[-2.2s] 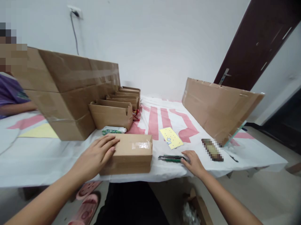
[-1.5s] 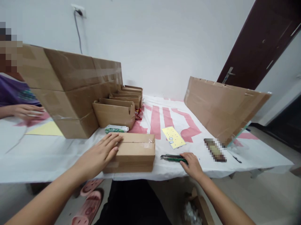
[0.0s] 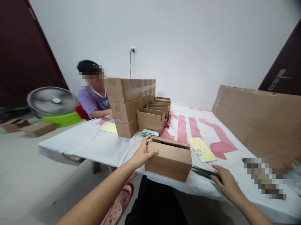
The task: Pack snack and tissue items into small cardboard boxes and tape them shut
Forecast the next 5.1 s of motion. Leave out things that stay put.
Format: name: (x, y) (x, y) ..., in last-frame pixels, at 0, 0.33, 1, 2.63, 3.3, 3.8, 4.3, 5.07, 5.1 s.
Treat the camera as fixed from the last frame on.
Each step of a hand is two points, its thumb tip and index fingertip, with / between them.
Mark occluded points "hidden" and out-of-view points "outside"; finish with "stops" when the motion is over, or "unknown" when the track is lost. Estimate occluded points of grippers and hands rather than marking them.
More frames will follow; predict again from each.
small cardboard box with tabbed flaps: (169, 159) (170, 160) (171, 159) (168, 159) (168, 158) (162, 145) stops
purple tissue pack: hidden (172, 155) (172, 155) hidden (169, 154) (172, 140) (177, 121) (171, 111) (171, 111)
left hand: (157, 150)/(152, 136) (148, 156)/(149, 159) (152, 168)/(164, 156) (154, 163)/(157, 157) (158, 172)/(159, 159) (153, 150)/(155, 149) (169, 121)/(169, 118) (172, 112)/(170, 110) (172, 112)/(170, 110)
right hand: (212, 175)/(212, 166) (207, 160)/(201, 156) (186, 178)/(183, 160) unknown

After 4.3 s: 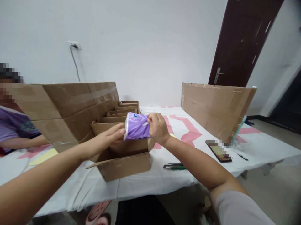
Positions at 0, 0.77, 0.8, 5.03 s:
purple tissue pack: (138, 126) (134, 115) (134, 116) (110, 175)
small open cardboard box: (109, 127) (109, 127) (109, 127) (122, 125)
left hand: (125, 128)/(129, 125) (133, 117)/(132, 114) (134, 117)/(133, 114) (116, 133)/(120, 124)
right hand: (149, 120)/(146, 122) (138, 110)/(141, 110) (138, 110)/(140, 110) unknown

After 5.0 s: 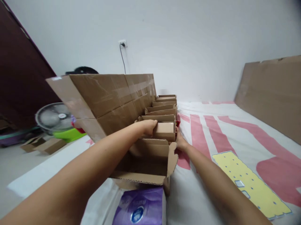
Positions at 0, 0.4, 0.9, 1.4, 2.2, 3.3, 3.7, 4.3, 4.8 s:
small cardboard box with tabbed flaps: (143, 166) (143, 166) (143, 166) (143, 166) (144, 180) (148, 159) (149, 155) (149, 158) (148, 158)
left hand: (152, 137)/(157, 125) (152, 135)/(156, 123) (152, 133)/(156, 122) (153, 131)/(156, 120) (164, 181)/(169, 152) (142, 166)/(145, 165) (145, 158)/(147, 157) (147, 175)/(155, 153) (140, 218)/(164, 196)

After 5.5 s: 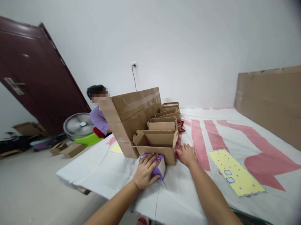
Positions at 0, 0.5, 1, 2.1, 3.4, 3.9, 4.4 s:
purple tissue pack: (152, 167) (152, 167) (151, 166) (149, 162) (150, 161) (151, 164) (151, 163)
small open cardboard box: (163, 125) (163, 125) (163, 125) (163, 125) (161, 125) (166, 127) (171, 128)
left hand: (158, 175)/(160, 161) (158, 170)/(156, 159) (158, 168)/(157, 158) (154, 165)/(153, 156) (154, 165)/(154, 156) (155, 168)/(156, 160) (155, 168)/(156, 159)
right hand: (177, 151)/(181, 145) (177, 151)/(181, 145) (177, 151)/(181, 146) (177, 150)/(181, 147) (174, 133)/(174, 128) unknown

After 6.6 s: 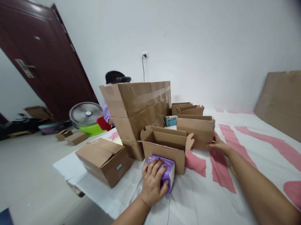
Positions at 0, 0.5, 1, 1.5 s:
small open cardboard box: hidden (208, 129) (201, 130) (200, 129)

